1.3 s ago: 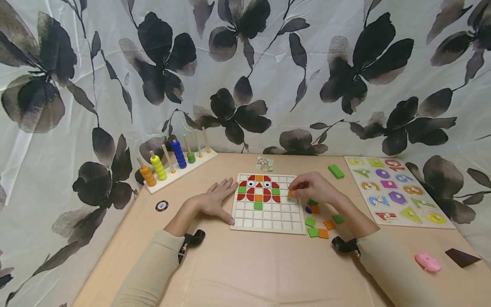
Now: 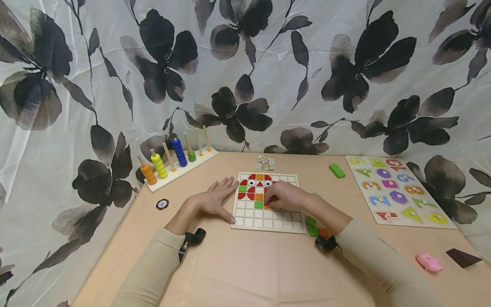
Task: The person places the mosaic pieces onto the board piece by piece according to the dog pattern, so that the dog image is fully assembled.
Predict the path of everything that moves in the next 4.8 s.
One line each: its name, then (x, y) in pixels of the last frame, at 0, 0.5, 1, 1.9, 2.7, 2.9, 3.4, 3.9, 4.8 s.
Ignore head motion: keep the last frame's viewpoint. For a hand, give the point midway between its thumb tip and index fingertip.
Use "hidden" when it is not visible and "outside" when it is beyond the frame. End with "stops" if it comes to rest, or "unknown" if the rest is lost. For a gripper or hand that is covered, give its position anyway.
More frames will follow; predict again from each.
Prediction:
orange square tile: (324, 233) (324, 233) (323, 231) (296, 190) (278, 204) stops
right hand: (265, 207) (299, 213) (321, 234) (294, 191) (275, 202) (275, 206) (276, 209) (293, 187) (314, 202)

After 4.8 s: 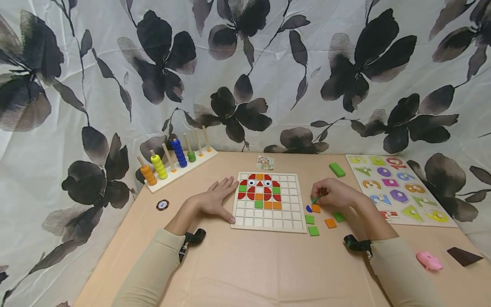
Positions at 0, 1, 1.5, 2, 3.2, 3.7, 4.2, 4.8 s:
dark green quarter-circle tile: (315, 200) (290, 204) (286, 206) stops
blue half-circle tile: (308, 209) (308, 209) (308, 209) (308, 209) (311, 205) (295, 205) stops
right hand: (314, 202) (285, 211) (283, 211) (294, 201) (307, 207) (293, 208) (293, 211) (304, 194)

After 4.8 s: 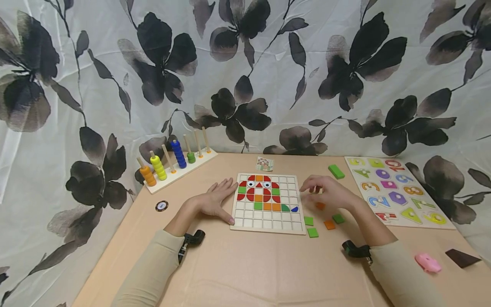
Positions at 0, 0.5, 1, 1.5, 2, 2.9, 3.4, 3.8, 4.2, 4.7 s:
green square tile: hidden (314, 196) (316, 196) (279, 196) (254, 213) stops
orange square tile: (320, 206) (320, 206) (320, 206) (320, 206) (320, 206) (320, 206) (320, 206) (320, 208) (318, 207) (300, 200)
right hand: (303, 196) (313, 193) (314, 196) (278, 196) (252, 214) (257, 213) (306, 195) (319, 209) (317, 209) (299, 202)

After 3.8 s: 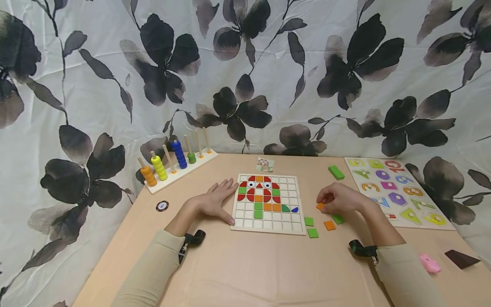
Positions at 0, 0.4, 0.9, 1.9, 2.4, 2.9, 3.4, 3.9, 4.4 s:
orange square tile: (321, 206) (319, 206) (300, 199) (267, 214) stops
orange square tile: (330, 226) (330, 226) (330, 226) (330, 226) (330, 226) (330, 226) (329, 224) (318, 204) (291, 198)
right hand: (320, 208) (318, 209) (300, 201) (265, 216) (269, 214) (317, 207) (326, 226) (318, 205) (291, 198)

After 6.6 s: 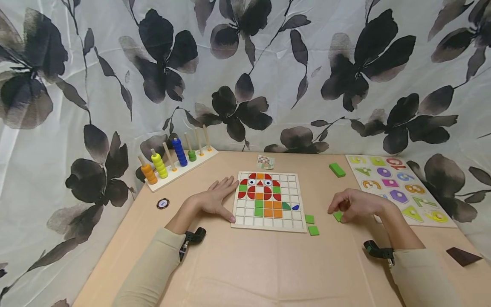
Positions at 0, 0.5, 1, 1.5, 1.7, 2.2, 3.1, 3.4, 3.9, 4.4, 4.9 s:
green square tile: (338, 216) (335, 209) (314, 198) (289, 208) (287, 213) stops
green square tile: (314, 230) (314, 230) (314, 230) (314, 230) (314, 230) (314, 230) (313, 230) (314, 230) (316, 224) (273, 205) (258, 219)
right hand: (335, 218) (332, 211) (314, 198) (288, 207) (286, 212) (284, 214) (312, 232) (313, 232) (317, 224) (272, 205) (254, 219)

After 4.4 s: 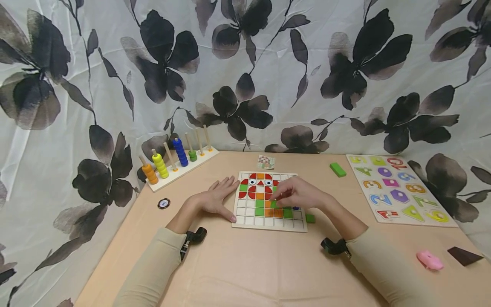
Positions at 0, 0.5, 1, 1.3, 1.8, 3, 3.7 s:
green square tile: (274, 205) (258, 219) stops
green square tile: (311, 218) (311, 218) (311, 218) (311, 218) (311, 218) (310, 199) (290, 222)
right hand: (273, 204) (255, 219) (254, 221) (262, 213) (306, 204) (310, 198) (286, 221)

